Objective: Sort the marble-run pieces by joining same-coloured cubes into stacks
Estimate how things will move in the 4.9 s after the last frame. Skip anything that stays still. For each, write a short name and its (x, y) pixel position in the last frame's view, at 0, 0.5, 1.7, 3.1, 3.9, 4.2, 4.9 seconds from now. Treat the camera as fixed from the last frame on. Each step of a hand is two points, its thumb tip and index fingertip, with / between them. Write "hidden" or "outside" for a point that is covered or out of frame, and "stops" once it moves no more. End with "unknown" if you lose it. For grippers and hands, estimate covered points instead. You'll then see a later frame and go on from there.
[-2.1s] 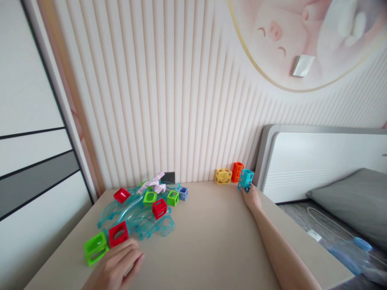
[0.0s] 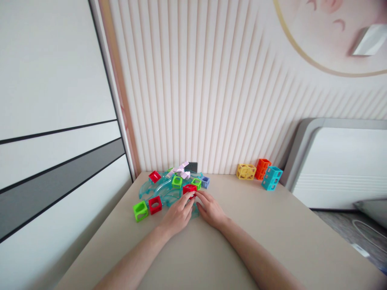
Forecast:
red cube: (190, 191) (197, 197) stops
red cube: (155, 205) (155, 205) (155, 205) (163, 202) (166, 210) (164, 205) (165, 200)
left hand: (190, 207)/(197, 197) (190, 212)/(199, 201) (165, 200)/(163, 199) (165, 202)/(170, 198) (168, 202)/(169, 208) (163, 197)/(165, 203) (161, 192)/(163, 195)
right hand: (199, 203)/(193, 191) (198, 205)/(198, 193) stops

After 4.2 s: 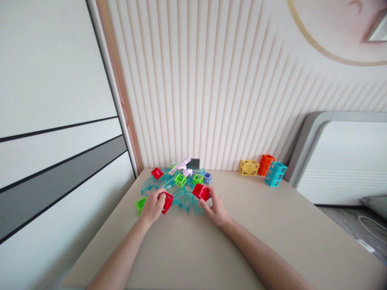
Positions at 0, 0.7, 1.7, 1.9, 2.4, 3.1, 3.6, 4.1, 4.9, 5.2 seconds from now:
red cube: (201, 193) (201, 193) (203, 190) (209, 185) (206, 186) (205, 194) (209, 195) (206, 198) (203, 192) (198, 195)
red cube: (166, 201) (167, 196) (176, 186) (190, 183) (187, 185) (191, 190) (189, 188) (193, 192) (193, 187) (200, 186)
left hand: (165, 193)/(168, 199) (163, 188)/(165, 191) (183, 188)/(174, 174) (196, 187)/(187, 174) (189, 191)/(182, 176) (192, 194)/(188, 182) (190, 194)/(186, 180) (192, 197)/(191, 181) (194, 198)/(188, 178) (193, 197)/(187, 176)
right hand: (201, 200)/(203, 187) (200, 201)/(201, 189) (201, 197)/(205, 186) (205, 192)/(211, 183) (204, 195)/(209, 184) (202, 202)/(204, 191) (211, 196)/(209, 190) (203, 205)/(206, 190) (202, 202)/(205, 194) (201, 203)/(202, 197)

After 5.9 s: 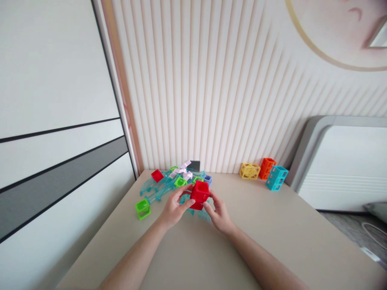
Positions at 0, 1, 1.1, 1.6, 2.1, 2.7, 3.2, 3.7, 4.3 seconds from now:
red cube: (198, 202) (199, 206) (198, 206) (197, 207) (203, 201) (215, 185) (211, 191) (204, 197) (218, 213)
red cube: (201, 191) (201, 193) (199, 194) (197, 196) (205, 187) (221, 177) (216, 179) (208, 183) (222, 195)
red cube: (157, 176) (157, 176) (158, 176) (158, 173) (178, 168) (200, 197) (206, 204) (202, 210) (221, 229)
left hand: (194, 199)/(192, 185) (160, 171)/(156, 163) (159, 174)/(155, 166) (159, 174)/(156, 170) (175, 172)/(170, 160) (195, 194)/(201, 191) (202, 198)/(208, 202) (203, 201)/(205, 197) (212, 212)/(226, 220)
right hand: (204, 201)/(202, 193) (206, 206)/(205, 196) (204, 208)/(204, 197) (203, 211)/(203, 199) (209, 198)/(208, 191) (224, 184)/(217, 184) (222, 186)/(214, 189) (212, 193)/(207, 189) (233, 207)/(211, 207)

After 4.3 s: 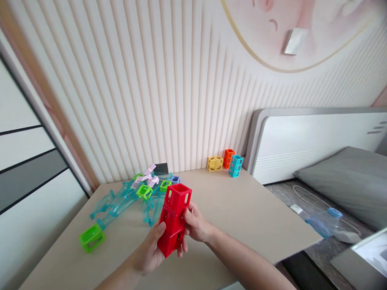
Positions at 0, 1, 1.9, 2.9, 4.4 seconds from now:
red cube: (174, 219) (249, 170) (260, 177) (252, 172) (246, 179)
red cube: (178, 199) (256, 161) (263, 170) (253, 166) (248, 172)
red cube: (169, 240) (234, 186) (252, 189) (248, 180) (244, 185)
left hand: (166, 221)/(183, 224) (235, 196)/(226, 179) (244, 191)/(245, 183) (243, 184)/(244, 179) (150, 213)/(157, 208)
right hand: (185, 211)/(169, 214) (228, 193)/(231, 179) (246, 194)/(246, 181) (242, 186)/(242, 181) (243, 182)/(247, 184)

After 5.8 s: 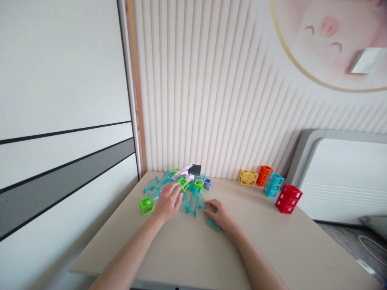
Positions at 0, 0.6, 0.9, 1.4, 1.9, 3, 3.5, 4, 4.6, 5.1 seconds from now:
clear teal curved tube: (202, 202) (204, 198) (207, 185) (208, 186) (206, 190) (207, 191) (207, 191) (211, 183) (201, 191) (201, 193)
clear teal curved tube: (151, 184) (151, 184) (151, 184) (151, 184) (152, 181) (159, 174) (173, 166) (183, 177) (194, 189) (194, 192)
left hand: (180, 195)/(184, 188) (165, 192)/(166, 186) (145, 178)/(143, 174) (153, 188)/(147, 190) (148, 184)/(147, 179) (152, 177)/(153, 173) (167, 171)/(163, 166) (182, 184)/(177, 176) (191, 197)/(187, 183) (193, 200)/(189, 187)
right hand: (205, 210)/(204, 204) (210, 200)/(209, 201) (214, 196)/(213, 197) (213, 197)/(212, 199) (211, 199)/(210, 201) (211, 199)/(209, 201) (211, 198)/(210, 200) (219, 193)/(217, 195) (211, 200)/(210, 202) (212, 198)/(211, 197)

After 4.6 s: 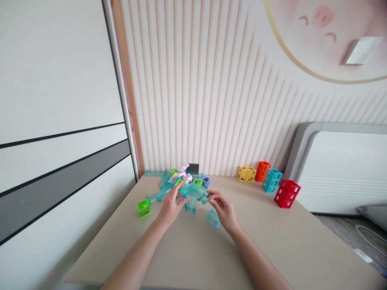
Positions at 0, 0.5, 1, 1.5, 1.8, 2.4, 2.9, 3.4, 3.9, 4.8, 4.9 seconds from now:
right hand: (210, 199)/(209, 201) (211, 197)/(209, 196) (209, 198)/(207, 194) (206, 202)/(206, 195) (206, 203)/(207, 195) (202, 204)/(207, 189) (203, 202)/(204, 194) (204, 201)/(208, 190) stops

